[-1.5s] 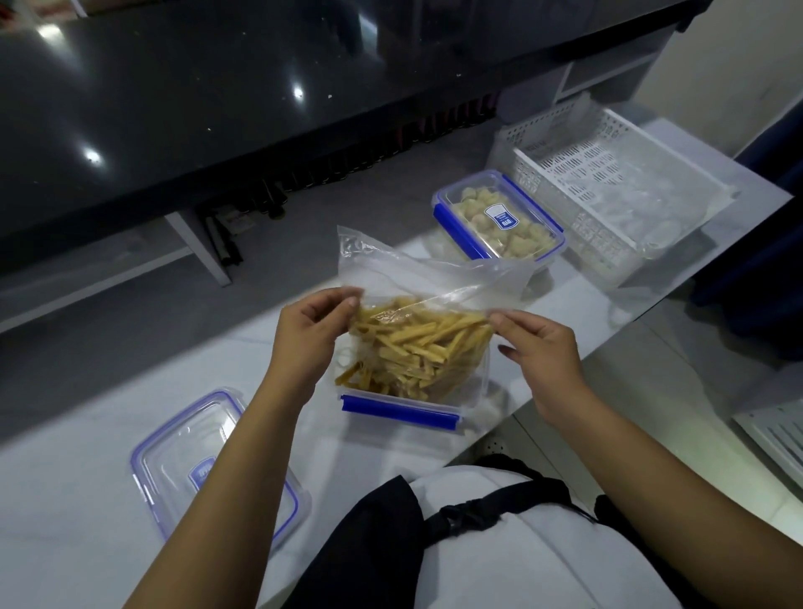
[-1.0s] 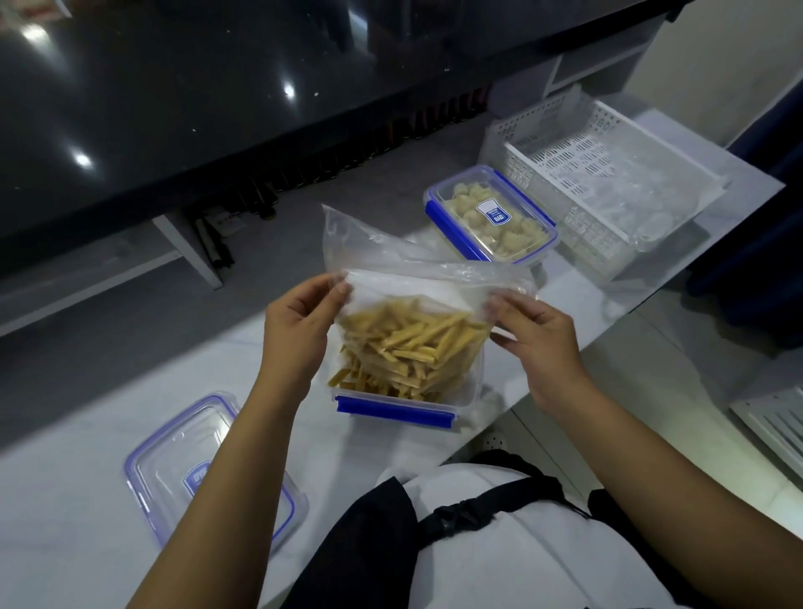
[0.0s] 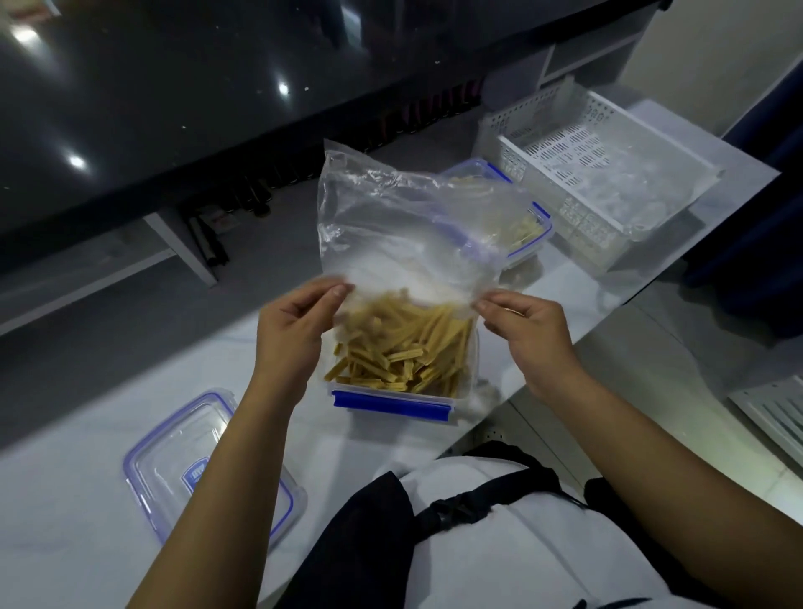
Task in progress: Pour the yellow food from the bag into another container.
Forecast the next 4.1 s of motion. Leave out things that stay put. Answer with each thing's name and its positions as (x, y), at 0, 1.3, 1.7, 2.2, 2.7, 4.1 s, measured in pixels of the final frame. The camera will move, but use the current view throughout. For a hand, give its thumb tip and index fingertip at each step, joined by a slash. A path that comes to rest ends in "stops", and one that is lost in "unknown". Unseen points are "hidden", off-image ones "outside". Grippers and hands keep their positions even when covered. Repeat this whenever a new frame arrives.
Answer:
clear plastic bag: (408, 241) (407, 220) (406, 218) (397, 211) (399, 188) (553, 207)
left hand: (338, 289)/(347, 278) (327, 270)/(341, 263) (325, 265)/(339, 258) (319, 259)/(332, 251) (309, 244)/(324, 236) (478, 177)/(477, 171)
right hand: (475, 305)/(476, 295) (478, 285)/(468, 280) (473, 281)/(464, 277) (465, 271)/(458, 269) (476, 252)/(469, 249) (624, 202)/(632, 198)

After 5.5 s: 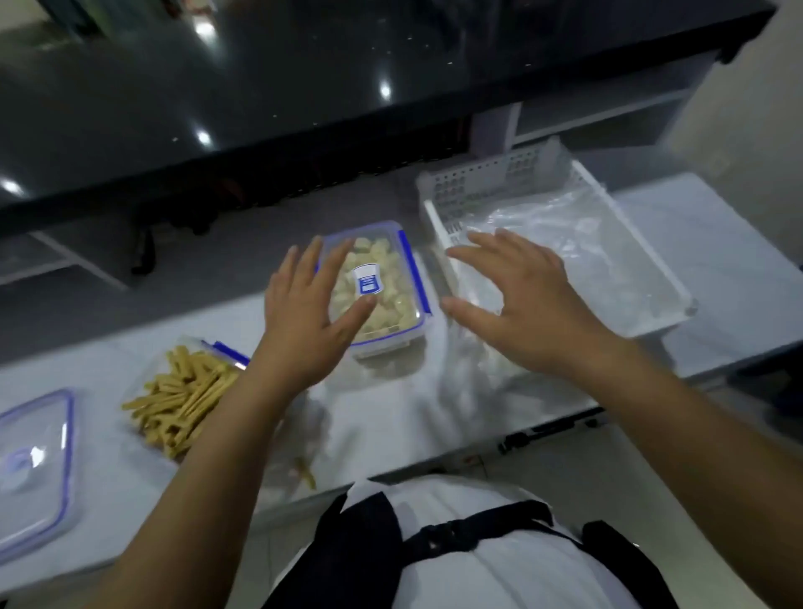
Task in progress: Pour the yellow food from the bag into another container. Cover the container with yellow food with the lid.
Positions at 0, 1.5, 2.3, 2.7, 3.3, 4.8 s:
clear lid with blue rim: (23, 471) (29, 468) (36, 530) (40, 537) outside (282, 460)
left hand: (366, 291)/(340, 243) (66, 511)/outside (63, 585)/outside outside outside (129, 451)/(131, 425)
right hand: (440, 301)/(442, 250) (172, 463)/(135, 395) outside/(46, 438) (15, 494)/(50, 451) outside (234, 527)/(232, 408)

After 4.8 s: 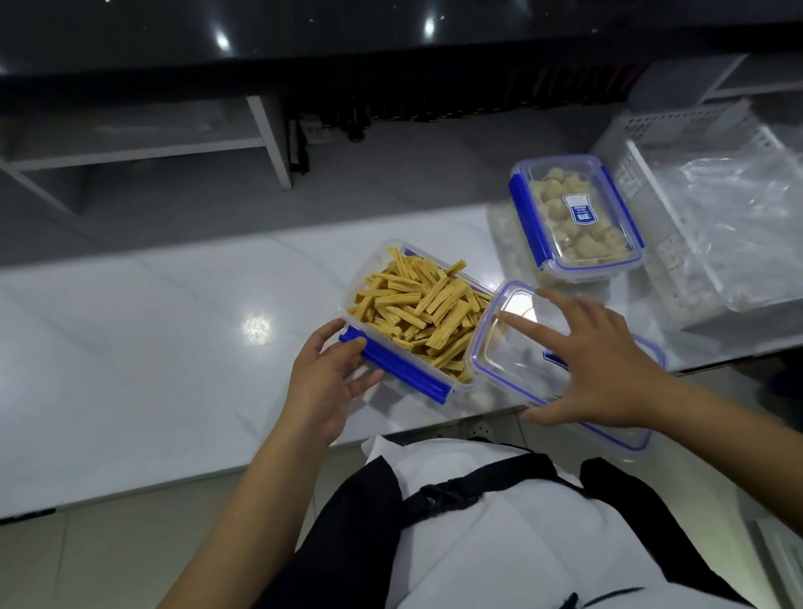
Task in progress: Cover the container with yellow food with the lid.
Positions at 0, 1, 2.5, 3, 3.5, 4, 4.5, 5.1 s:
clear lid with blue rim: (562, 362) (503, 348) (438, 323) (463, 336) (457, 312) (537, 362) (502, 340) (488, 324)
right hand: (522, 416)/(505, 309) (457, 391)/(456, 289) (397, 370)/(389, 281) (423, 379)/(418, 290) (419, 356)/(419, 263) (498, 413)/(484, 323) (458, 385)/(446, 302) (447, 369)/(436, 279)

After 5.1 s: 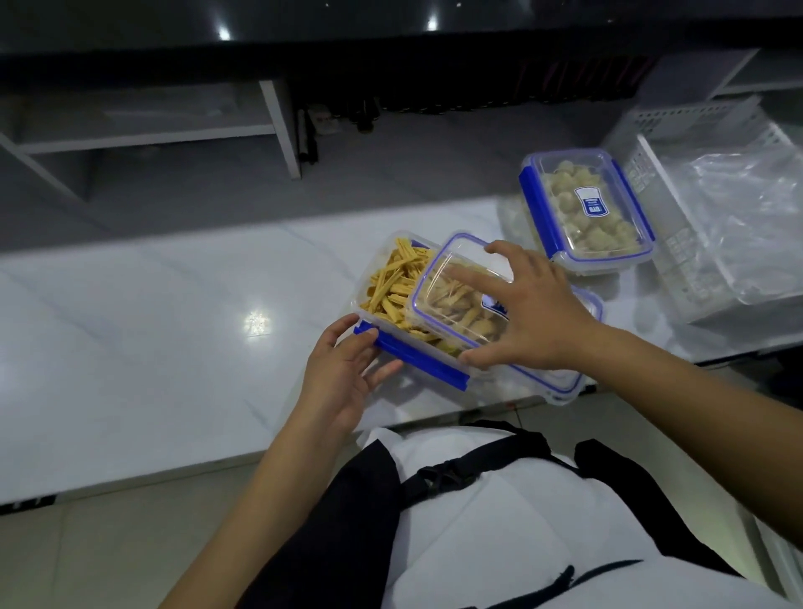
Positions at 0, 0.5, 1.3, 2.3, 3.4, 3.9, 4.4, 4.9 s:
yellow food sticks: (429, 299) (429, 299) (429, 299) (453, 292) (433, 298) (422, 301) (421, 301) (443, 269)
clear blue-latched container for yellow sticks: (432, 310) (432, 310) (432, 310) (441, 315) (426, 304) (424, 304) (422, 304) (445, 272)
clear lid with blue rim: (502, 313) (454, 308) (441, 295) (444, 305) (421, 295) (420, 296) (418, 296) (442, 263)
left hand: (379, 334)/(365, 315) (376, 335)/(363, 318) (370, 325)/(360, 311) (431, 321)/(392, 286) (435, 311)/(371, 250) (462, 325)/(419, 269) (431, 325)/(375, 258) (427, 296)/(391, 260)
right hand: (462, 357)/(450, 267) (416, 353)/(406, 275) (398, 302)/(395, 256) (432, 315)/(404, 283) (449, 265)/(449, 219) (448, 280)/(450, 258) (448, 271)/(449, 251) (483, 241)/(466, 234)

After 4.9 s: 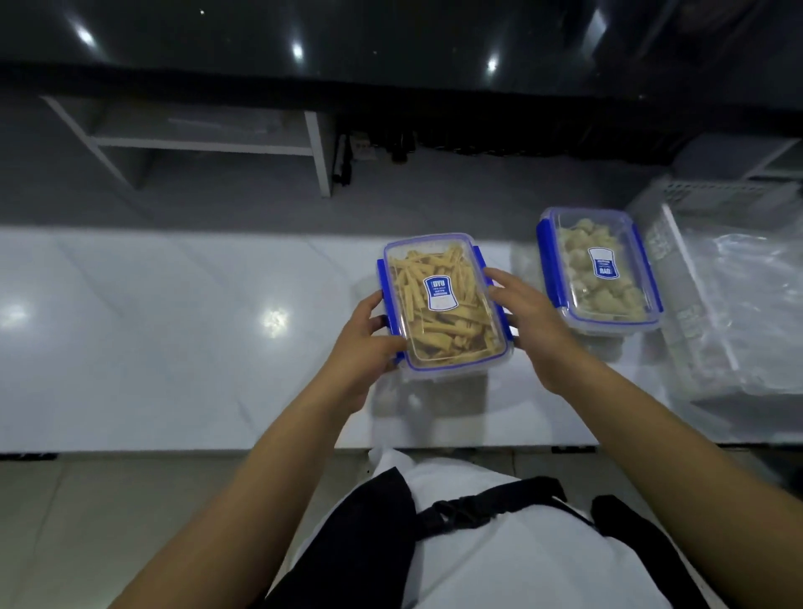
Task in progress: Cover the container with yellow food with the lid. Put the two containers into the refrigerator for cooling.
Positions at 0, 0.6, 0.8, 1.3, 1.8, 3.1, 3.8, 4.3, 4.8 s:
yellow food sticks: (442, 306) (456, 268) (457, 270) (457, 270) (457, 270) (457, 270) (457, 270) hidden hidden
clear blue-latched container for yellow sticks: (443, 309) (455, 272) (457, 274) (457, 274) (457, 274) (457, 274) (457, 274) hidden hidden
clear lid with blue rim: (442, 300) (458, 264) (460, 264) (460, 264) (460, 264) (460, 264) (460, 264) hidden hidden
lidded container of pale round food: (600, 270) (600, 270) (600, 270) (600, 270) (600, 270) (595, 359) (740, 555) outside outside
left hand: (420, 330)/(394, 289) (442, 303)/(421, 256) (459, 304)/(437, 250) (637, 341)/(640, 278) (646, 358)/(670, 288) (597, 377)/(562, 322) (720, 557)/(720, 487) outside outside
right hand: (481, 287)/(467, 277) (474, 317)/(476, 272) (497, 331)/(507, 278) (748, 368)/(745, 321) (794, 371)/(772, 334) (624, 400)/(634, 344) outside outside outside

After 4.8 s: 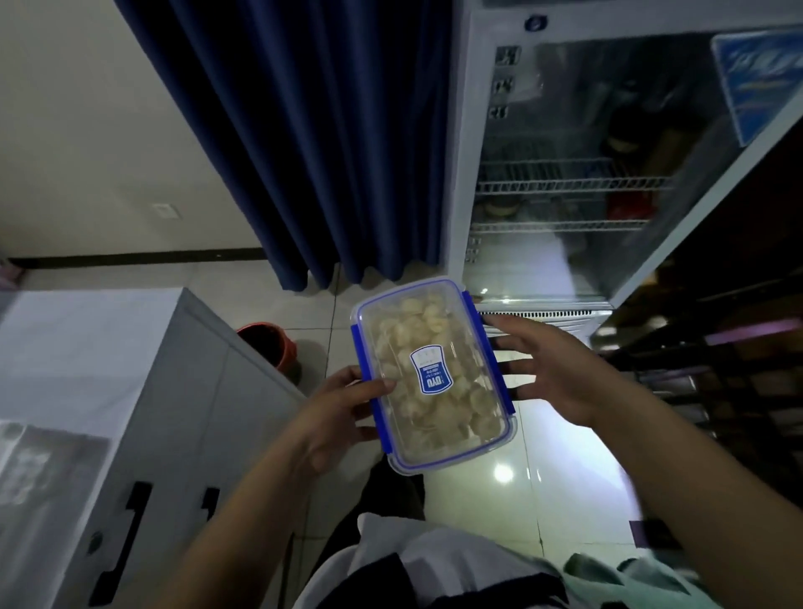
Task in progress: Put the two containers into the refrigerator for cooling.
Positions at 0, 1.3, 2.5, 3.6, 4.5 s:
lidded container of pale round food: (433, 373) (365, 225) (503, 380) (585, 202) (598, 146)
glass refrigerator door: (590, 163) (617, 159) outside outside outside
left hand: (396, 393)/(389, 378) (331, 219)/(338, 215) (465, 366)/(473, 341) (551, 203)/(555, 199) (585, 181)/(576, 167)
right hand: (491, 319)/(473, 326) (460, 162)/(464, 156) outside (600, 242)/(629, 203) (612, 181)/(616, 167)

